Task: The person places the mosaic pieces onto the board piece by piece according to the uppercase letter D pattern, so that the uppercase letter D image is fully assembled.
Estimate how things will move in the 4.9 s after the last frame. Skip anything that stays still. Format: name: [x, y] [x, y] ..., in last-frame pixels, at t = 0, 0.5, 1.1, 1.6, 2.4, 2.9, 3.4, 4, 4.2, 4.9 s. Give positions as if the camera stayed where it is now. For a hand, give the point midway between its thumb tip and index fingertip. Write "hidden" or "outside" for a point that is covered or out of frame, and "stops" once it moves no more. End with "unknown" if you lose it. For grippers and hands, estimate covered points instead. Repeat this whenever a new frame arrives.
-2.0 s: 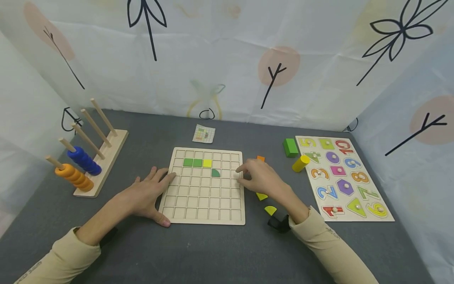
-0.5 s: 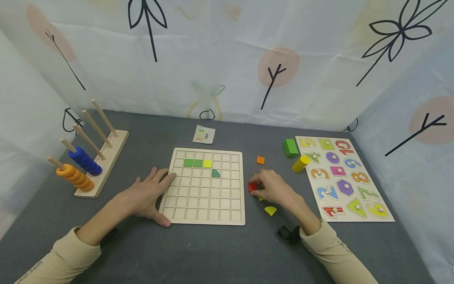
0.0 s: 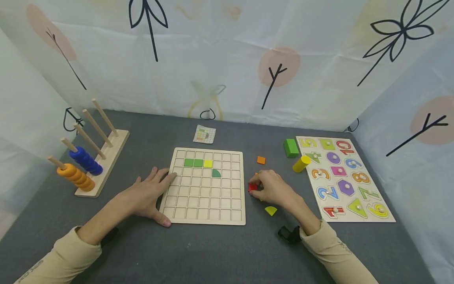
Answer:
red square tile: [253, 187] [245, 183] [231, 180] [221, 179] [217, 181] stops
right hand: [249, 191] [240, 187] [227, 183] [216, 183] [214, 186] [214, 187] [214, 186] [214, 185] [220, 185] [263, 186]

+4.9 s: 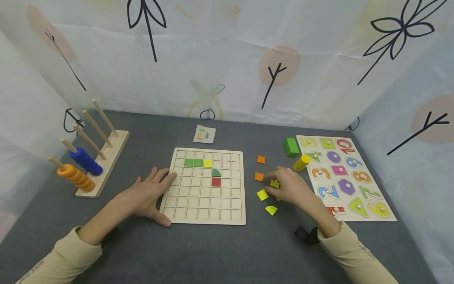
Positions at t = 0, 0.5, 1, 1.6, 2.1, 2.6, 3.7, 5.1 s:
green quarter-circle tile: [284, 185] [284, 185] [283, 186] [283, 186] [282, 187] [282, 185] [253, 181] [216, 191]
right hand: [263, 186] [279, 187] [281, 187] [279, 188] [277, 189] [277, 187] [248, 185] [210, 196]

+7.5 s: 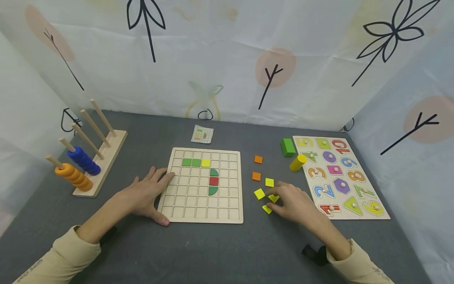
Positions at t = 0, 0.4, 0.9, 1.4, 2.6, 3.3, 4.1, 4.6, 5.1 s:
yellow quarter-circle tile: [267, 209] [268, 208] [262, 208] [249, 206] [249, 203] [223, 194] [204, 196] stops
right hand: [265, 204] [263, 211] [256, 212] [246, 211] [244, 207] [218, 198] [198, 201] stops

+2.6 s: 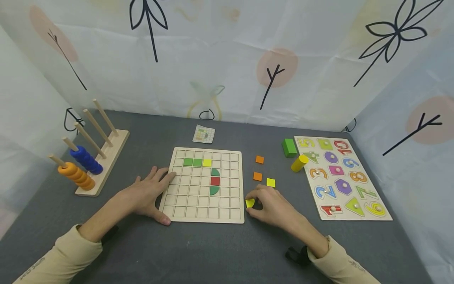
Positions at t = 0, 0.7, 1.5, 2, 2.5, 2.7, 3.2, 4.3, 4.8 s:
yellow quarter-circle tile: [250, 203] [224, 194] [205, 196] stops
right hand: [245, 207] [219, 198] [199, 201] [201, 200] [200, 201] [200, 200] [204, 193] [251, 177] [253, 178]

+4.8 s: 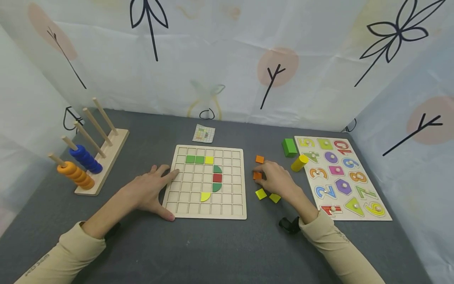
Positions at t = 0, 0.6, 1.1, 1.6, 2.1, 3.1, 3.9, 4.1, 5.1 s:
orange square tile: [258, 175] [255, 175] [245, 176] [230, 179] [211, 186] [195, 196] stops
right hand: [253, 177] [250, 178] [239, 179] [225, 181] [206, 189] [191, 201] [191, 200] [191, 200] [219, 176]

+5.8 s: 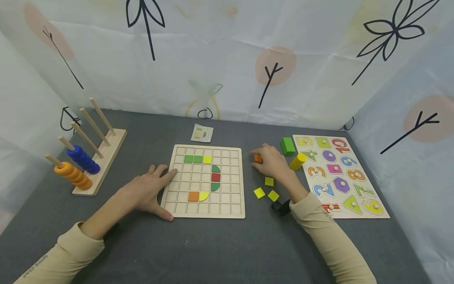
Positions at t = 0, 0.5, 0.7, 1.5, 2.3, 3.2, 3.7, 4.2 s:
orange square tile: [258, 159] [258, 160] [257, 161] [230, 167] [186, 191] [182, 195] stops
right hand: [250, 160] [254, 161] [254, 162] [226, 170] [182, 193] [179, 198] stops

